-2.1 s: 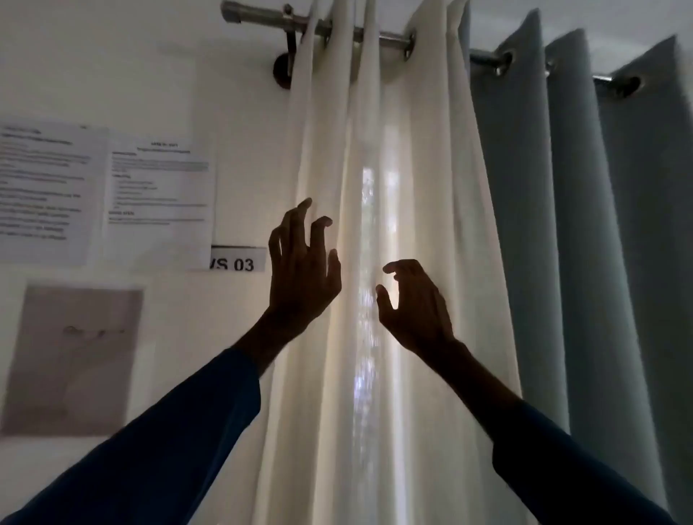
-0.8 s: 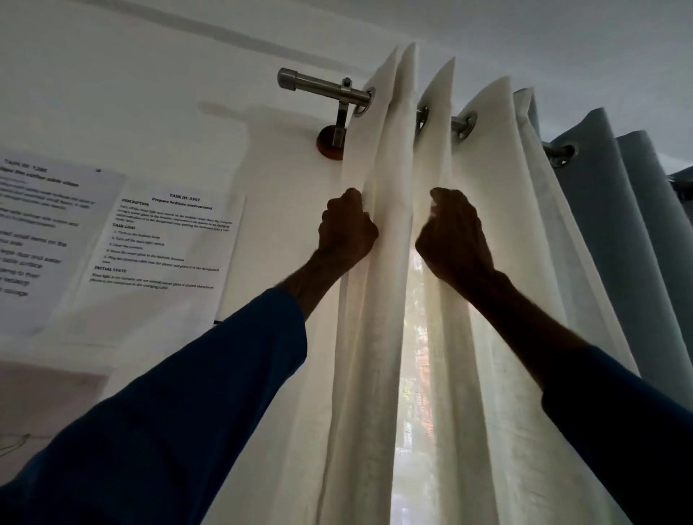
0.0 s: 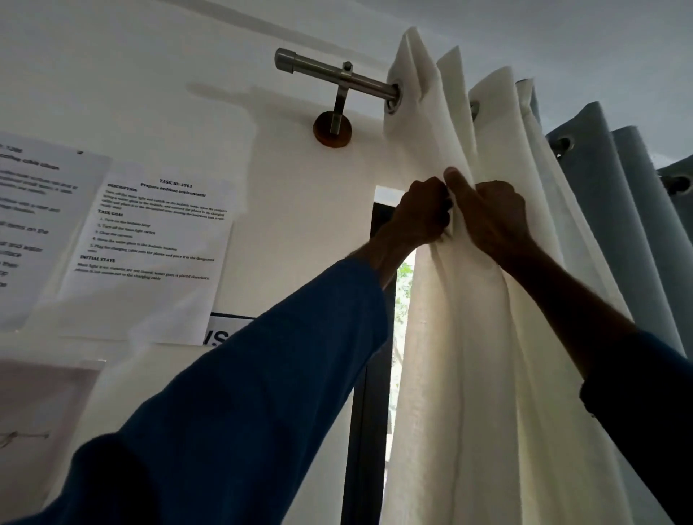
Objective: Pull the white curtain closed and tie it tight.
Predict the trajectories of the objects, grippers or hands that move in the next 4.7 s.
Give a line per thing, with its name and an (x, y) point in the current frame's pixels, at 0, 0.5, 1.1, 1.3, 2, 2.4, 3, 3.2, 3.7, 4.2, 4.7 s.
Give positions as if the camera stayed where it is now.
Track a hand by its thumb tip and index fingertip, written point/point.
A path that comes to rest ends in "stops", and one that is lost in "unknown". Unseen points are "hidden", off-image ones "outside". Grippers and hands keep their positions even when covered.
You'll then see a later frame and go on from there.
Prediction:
white curtain: (493, 303) (446, 311) (450, 326) (445, 312) (450, 316) (469, 322) (456, 317) (458, 306) (429, 309) (423, 336) (449, 312)
left hand: (440, 206)/(436, 199) (361, 248)/(361, 247) (352, 249)/(349, 247) (364, 211)/(352, 194) (351, 239)/(351, 251) (380, 241)/(365, 250) (368, 258)/(375, 250) (362, 254)/(371, 248) (355, 236)/(342, 240) (352, 239)/(364, 230) (386, 245)/(380, 253)
right hand: (455, 172)/(463, 213) (412, 251)/(402, 231) (451, 252)/(470, 244) (411, 208)/(434, 190) (375, 267)/(366, 259) (398, 294)/(386, 286) (416, 256)/(443, 231) (452, 219)/(498, 186) (369, 232)/(366, 242) (399, 252)/(404, 264) (405, 268)/(404, 274)

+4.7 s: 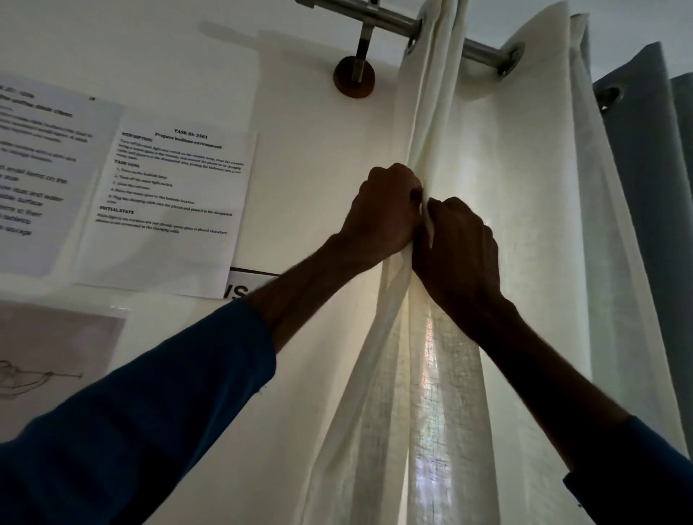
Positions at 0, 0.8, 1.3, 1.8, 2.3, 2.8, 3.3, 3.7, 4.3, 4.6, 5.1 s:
white curtain: (476, 271) (492, 284) (480, 294) (479, 287) (449, 274) (458, 294) (480, 301) (484, 307) (488, 308) (489, 307) (483, 291)
left hand: (413, 200)/(405, 208) (414, 235)/(430, 229) (405, 252)/(417, 241) (422, 237)/(427, 245) (413, 239)/(418, 224) (391, 230)/(394, 219) (428, 233)/(423, 241) (427, 253)/(454, 200) (456, 229)/(438, 212) (432, 250)/(441, 248) (427, 259)/(437, 251)
right hand: (432, 224)/(430, 230) (439, 270)/(426, 266) (405, 285)/(407, 282) (519, 211)/(558, 186) (451, 213)/(450, 204) (407, 209)/(413, 205) (440, 246)/(429, 230) (441, 257)/(431, 251) (428, 273)/(427, 265) (439, 292)/(428, 282) (553, 238)/(573, 234)

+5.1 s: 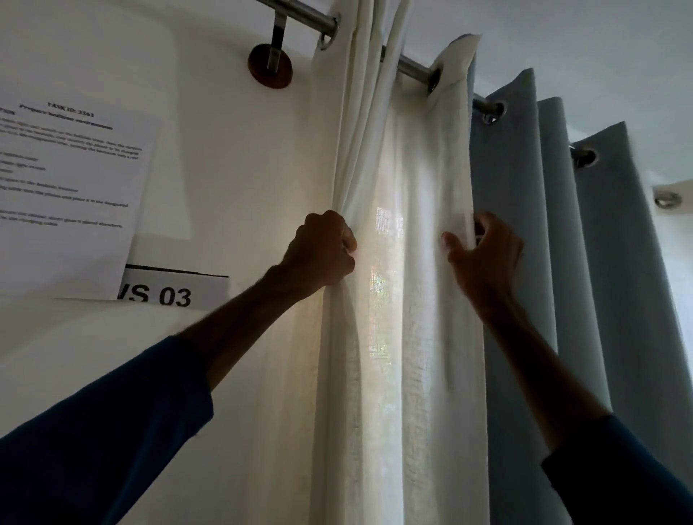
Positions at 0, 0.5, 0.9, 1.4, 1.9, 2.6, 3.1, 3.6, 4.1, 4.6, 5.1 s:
white curtain: (390, 281) (355, 277) (335, 285) (359, 319) (362, 375) (360, 435) (359, 454) (358, 448) (358, 459) (360, 466) (355, 469)
left hand: (339, 253)/(349, 245) (336, 252)/(346, 245) (329, 250)/(326, 241) (356, 302)/(358, 284) (363, 340)/(362, 307) (363, 409)/(351, 368) (360, 404)/(365, 355) (364, 434)/(351, 414) (344, 414)/(344, 421) (358, 457)/(351, 436) (360, 426)/(342, 447)
right hand: (446, 233)/(462, 229) (381, 233)/(378, 235) (333, 212)/(351, 230) (366, 319)/(376, 298) (377, 368)/(373, 346) (370, 438)/(364, 404) (361, 442)/(370, 410) (370, 437)/(364, 423) (362, 460)/(369, 436) (361, 462)/(372, 440) (346, 517)/(334, 485)

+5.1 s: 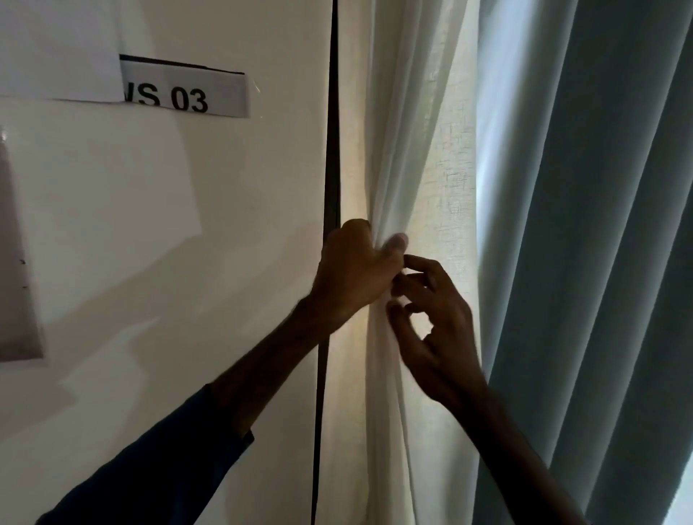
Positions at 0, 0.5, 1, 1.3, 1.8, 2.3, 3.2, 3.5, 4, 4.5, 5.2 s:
white curtain: (401, 265) (403, 270) (402, 340) (403, 374) (400, 415) (389, 428) (393, 430) (389, 438) (395, 437) (379, 440) (397, 455)
left hand: (407, 229)/(387, 250) (403, 261)/(398, 239) (392, 336)/(379, 340) (394, 414)/(372, 416) (401, 444)/(365, 385) outside/(354, 511) outside outside outside outside outside
right hand: (392, 300)/(381, 276) (419, 275)/(398, 268) (392, 337)/(404, 336) (388, 416)/(392, 409) (364, 484)/(376, 433) (363, 478)/(371, 468) (368, 505)/(380, 494) (365, 508)/(374, 497) (377, 493)/(384, 496) outside outside

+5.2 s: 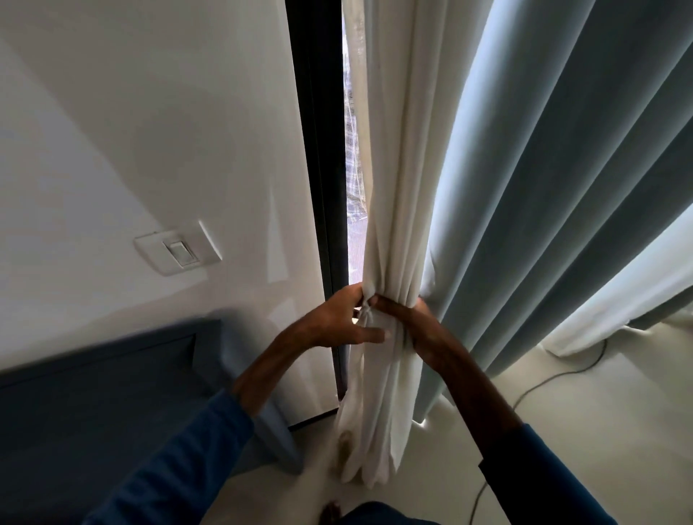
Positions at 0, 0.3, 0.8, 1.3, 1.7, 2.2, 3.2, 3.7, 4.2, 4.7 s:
white curtain: (398, 217) (386, 218) (353, 215) (359, 216) (366, 224) (372, 228) (373, 229) (354, 221) (336, 217) (353, 216)
white fabric tie strap: (366, 315) (380, 309) (404, 298) (367, 324) (360, 312) (364, 317) (368, 327) (388, 287) (375, 310) (361, 328)
left hand: (387, 338)/(387, 310) (385, 319)/(373, 294) (359, 271)/(349, 274) (362, 281)/(359, 306) (369, 304)/(367, 308) (360, 314)/(352, 321) (353, 338)/(363, 321) (365, 291)/(360, 283) (348, 262)/(328, 273) (361, 279)/(356, 296)
right hand: (373, 305)/(373, 289) (386, 282)/(370, 281) (408, 295)/(389, 294) (347, 363)/(332, 339) (367, 334)/(385, 303) (363, 321)/(358, 312) (362, 340)/(357, 333) (386, 292)/(377, 280) (391, 326)/(391, 318) (356, 358)/(356, 354)

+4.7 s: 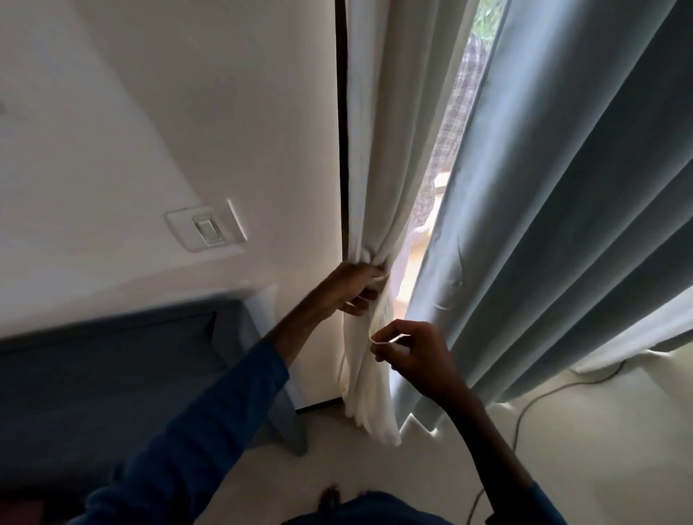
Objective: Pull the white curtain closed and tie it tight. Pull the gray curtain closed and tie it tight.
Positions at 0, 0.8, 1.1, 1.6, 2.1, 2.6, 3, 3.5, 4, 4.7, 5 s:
white curtain: (381, 206) (382, 210) (376, 209) (375, 210) (381, 204) (389, 208) (386, 208) (380, 216) (388, 212) outside outside
white fabric tie strap: (381, 319) (371, 288) (365, 277) (359, 284) (367, 284) (367, 287) (368, 292) (359, 300) (363, 289) (399, 257) hidden
left hand: (385, 270)/(378, 287) (369, 287)/(373, 290) (366, 278)/(373, 293) (360, 291)/(367, 298) (363, 288)/(366, 302) (366, 288)/(367, 303) (364, 289)/(365, 309) (355, 302)/(358, 313) (368, 293)/(357, 295) outside unknown
right hand: (374, 349)/(375, 345) (372, 286)/(374, 282) (366, 275)/(367, 270) (373, 292)/(361, 279) (381, 289)/(371, 281) (386, 310)/(375, 307) (386, 292)/(376, 295) (371, 299)/(363, 301) (378, 289)/(373, 282) outside unknown

